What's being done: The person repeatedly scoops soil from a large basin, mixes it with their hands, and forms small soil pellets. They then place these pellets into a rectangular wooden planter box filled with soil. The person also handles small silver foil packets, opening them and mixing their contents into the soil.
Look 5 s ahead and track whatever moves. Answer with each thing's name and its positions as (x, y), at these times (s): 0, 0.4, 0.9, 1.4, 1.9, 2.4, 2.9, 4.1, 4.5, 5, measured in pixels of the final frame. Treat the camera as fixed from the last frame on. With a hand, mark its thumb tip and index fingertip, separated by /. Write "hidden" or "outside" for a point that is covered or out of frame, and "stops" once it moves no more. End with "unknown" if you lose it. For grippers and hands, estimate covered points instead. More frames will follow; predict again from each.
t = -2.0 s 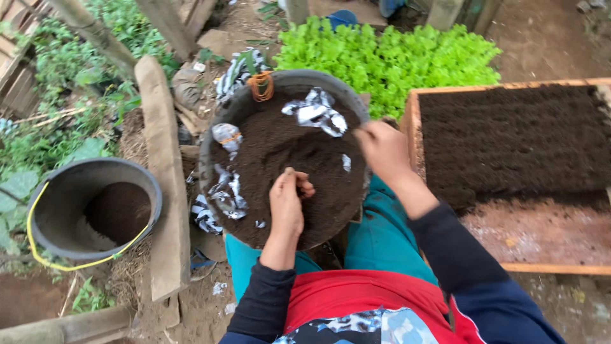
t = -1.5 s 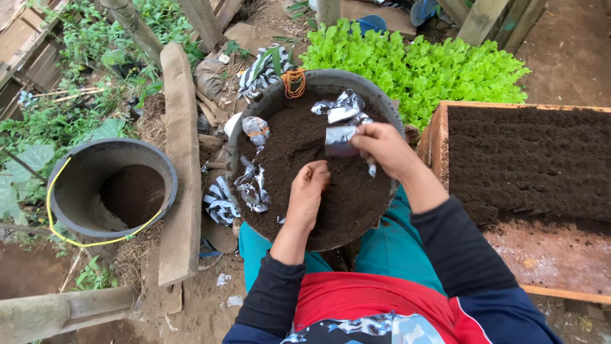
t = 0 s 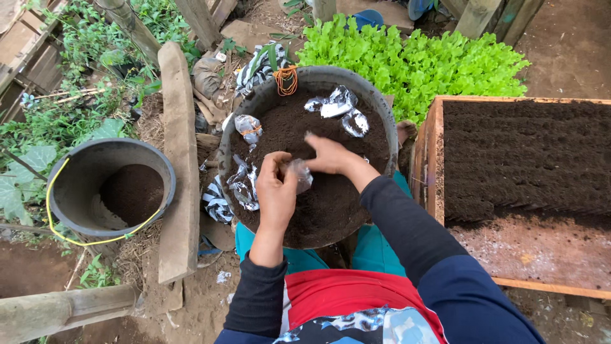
small clear plastic seedling sleeve: (299, 176) (305, 178) (320, 171) (332, 179) (310, 179) (320, 181) (315, 180) (491, 214) hidden hidden
left hand: (287, 165)/(289, 154) (297, 164)/(297, 150) (324, 174)/(332, 174) (324, 177)/(337, 166) (298, 150)/(312, 162) (290, 164)/(319, 167) (286, 164)/(314, 161) (325, 164)/(333, 173) (312, 165)/(322, 173) (296, 158)/(305, 162)
right hand: (300, 166)/(305, 141) (313, 140)/(331, 127) (331, 139)/(332, 121) (343, 189)/(346, 194) (330, 191)/(334, 174) (324, 135)/(337, 122) (320, 157)/(333, 145) (492, 208)/(497, 208) (363, 136)/(362, 134) (328, 146)/(325, 142)

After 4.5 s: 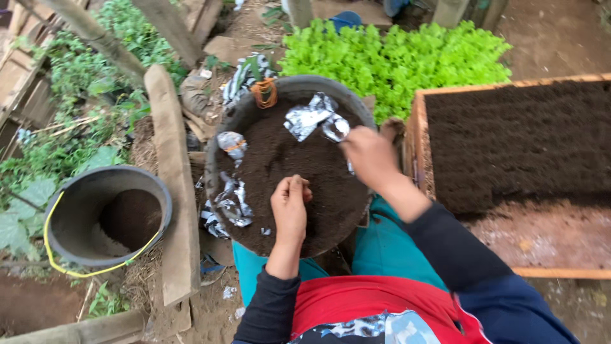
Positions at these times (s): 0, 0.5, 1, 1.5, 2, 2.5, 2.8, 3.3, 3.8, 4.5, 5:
small clear plastic seedling sleeve: hidden (304, 159) (331, 181) (334, 188) (291, 186) (288, 189) (306, 180) (308, 185) (307, 195) (295, 192) (307, 186)
left hand: (296, 177)/(307, 183) (279, 172)/(288, 175) (330, 181)/(331, 190) (329, 188)/(329, 179) (278, 183)/(277, 167) (278, 182)/(276, 163) (307, 188)/(314, 181) (313, 190)/(320, 193) (291, 169)/(310, 177) (263, 173)/(282, 183) (273, 173)/(303, 171)
right hand: (344, 143)/(342, 141) (311, 156)/(309, 151) (343, 172)/(340, 167) (343, 189)/(336, 184) (305, 195)/(300, 183) (301, 169)/(303, 153) (301, 139)/(305, 129) (322, 173)/(316, 162) (314, 202)/(308, 189) (302, 160)/(305, 141) (296, 150)/(304, 132)

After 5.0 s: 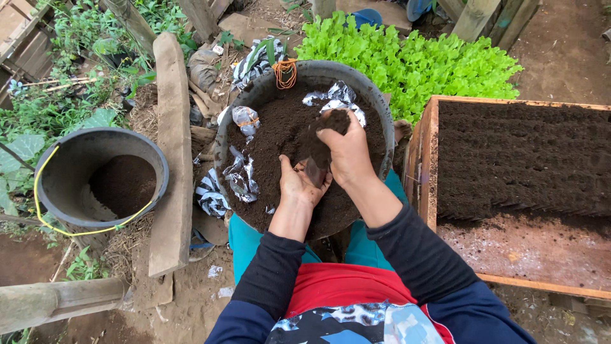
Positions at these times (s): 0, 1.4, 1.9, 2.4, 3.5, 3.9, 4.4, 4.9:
small clear plastic seedling sleeve: (314, 172) (499, 211) hidden hidden hidden hidden hidden hidden
small clear plastic seedling sleeve: hidden hidden hidden (352, 122) (336, 174) (335, 176) (296, 162) (289, 165)
flat silver foil packet: hidden hidden hidden (352, 120) (338, 151) (338, 151) (338, 151) hidden
left hand: (283, 154)/(312, 157) (318, 158)/(319, 166) (320, 161)/(323, 168) (312, 165)/(318, 173) (337, 175)/(339, 179) (333, 173)/(335, 174) (283, 160)/(285, 146) (275, 163)/(270, 156)
right hand: (315, 132)/(325, 115) (491, 207)/(497, 204) (412, 139)/(414, 138) (363, 132)/(366, 132) (356, 159)/(354, 151) (347, 184)/(339, 173) (308, 232)/(299, 216) (306, 217)/(292, 193)

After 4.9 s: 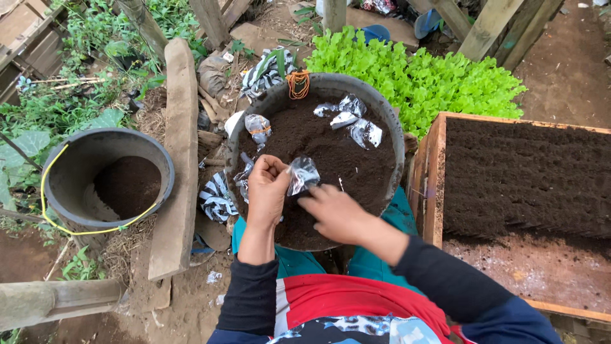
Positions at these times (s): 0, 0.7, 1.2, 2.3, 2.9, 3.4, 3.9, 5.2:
small clear plastic seedling sleeve: (303, 175) (308, 181) (322, 178) (307, 175) (303, 172) (321, 178) (320, 169) (334, 171)
left hand: (288, 172)/(285, 165) (304, 169)/(305, 153) (322, 182)/(332, 181) (293, 149)/(307, 161) (289, 145)/(301, 153) (294, 160)/(319, 167) (299, 149)/(315, 155) (300, 159)/(324, 164)
right hand: (315, 227)/(302, 202) (321, 171)/(322, 156) (334, 140)/(336, 127) (330, 162)/(321, 146) (325, 183)/(311, 167) (341, 127)/(348, 119) (340, 153)/(331, 142) (329, 177)/(344, 160)

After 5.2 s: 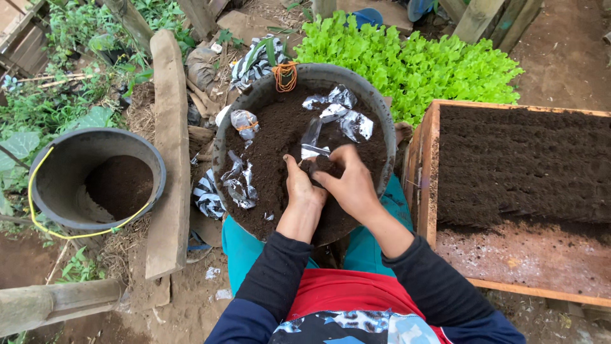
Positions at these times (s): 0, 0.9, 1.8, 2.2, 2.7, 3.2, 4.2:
small clear plastic seedling sleeve: (323, 167) (523, 225) hidden hidden hidden hidden hidden
small clear plastic seedling sleeve: hidden hidden hidden (323, 161) (321, 175) (325, 180) (303, 185)
flat silver foil packet: (314, 151) (314, 151) (305, 153) (326, 149) (349, 142) stops
left hand: (288, 156)/(312, 160) (312, 163)/(314, 168) (271, 166)/(276, 166) (288, 165)/(289, 159) (319, 175)/(320, 179) (323, 178)/(325, 179) (296, 176)/(297, 159)
right hand: (316, 175)/(331, 156) (512, 223)/(526, 221) (302, 177)/(310, 164) (329, 154)/(327, 150) (355, 153)/(363, 133) (336, 187)/(331, 177) (306, 158)/(329, 142)

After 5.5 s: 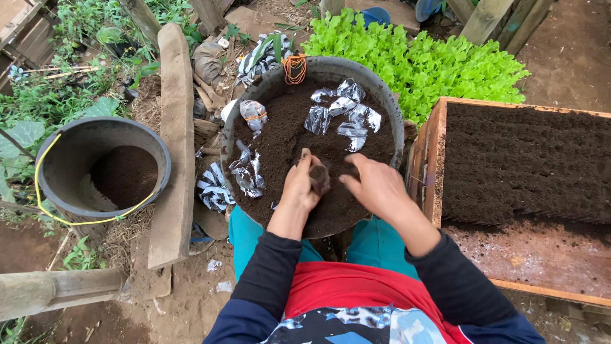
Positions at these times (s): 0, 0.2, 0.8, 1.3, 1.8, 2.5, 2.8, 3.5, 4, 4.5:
small clear plastic seedling sleeve: (319, 178) (313, 171) (324, 176) (321, 172) (527, 180) (517, 218) hidden hidden hidden hidden
small clear plastic seedling sleeve: (317, 119) (317, 119) (317, 119) (317, 119) (317, 119) (317, 119) (317, 119) (322, 128) (329, 168) (337, 178)
left hand: (303, 149)/(316, 159) (306, 142)/(318, 152) (292, 157)/(321, 162) (292, 150)/(317, 156) (318, 149)/(329, 159) (319, 152)/(326, 156) (300, 151)/(308, 156) (298, 153)/(306, 157) (331, 165)/(334, 171) (335, 180)/(335, 169)
right hand: (346, 177)/(348, 161) (318, 197)/(321, 169) (327, 131)/(340, 118) (319, 167)/(335, 149) (525, 187)/(539, 178) (513, 214)/(519, 213) (447, 145)/(449, 141) (327, 127)/(326, 124) (342, 164)/(341, 154) (345, 178)/(342, 176)

